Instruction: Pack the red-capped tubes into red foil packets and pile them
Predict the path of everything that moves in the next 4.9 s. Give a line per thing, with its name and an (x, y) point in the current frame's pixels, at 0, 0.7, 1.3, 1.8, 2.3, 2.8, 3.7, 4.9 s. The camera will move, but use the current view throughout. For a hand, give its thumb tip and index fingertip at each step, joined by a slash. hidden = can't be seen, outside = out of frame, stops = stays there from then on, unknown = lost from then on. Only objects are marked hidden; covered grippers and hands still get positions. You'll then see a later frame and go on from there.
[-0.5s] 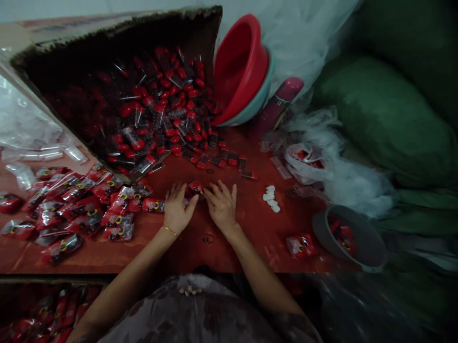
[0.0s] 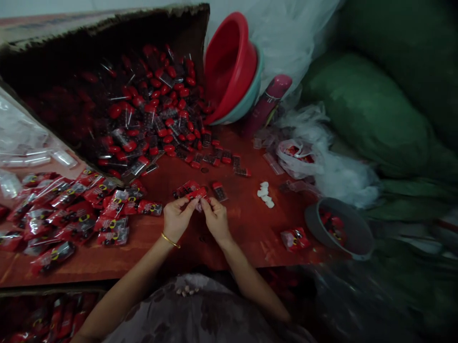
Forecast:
red foil packet: (197, 195) (198, 194) (196, 197) (200, 203) (196, 198) (192, 201) (159, 191) (159, 191)
red-capped clear tube: (219, 191) (219, 191) (226, 211) (217, 215) hidden hidden hidden hidden
left hand: (196, 200)/(198, 204) (196, 195)/(194, 197) (195, 194)/(193, 196) (206, 205)/(203, 202) (207, 206)/(204, 204) (203, 205)/(203, 207) (198, 195)/(198, 190) (202, 199)/(200, 203)
right hand: (202, 199)/(200, 207) (206, 196)/(206, 206) (223, 211)/(223, 208) (213, 216)/(213, 215) (212, 211)/(209, 211) (202, 213)/(205, 214) (213, 202)/(215, 192) (206, 198)/(207, 212)

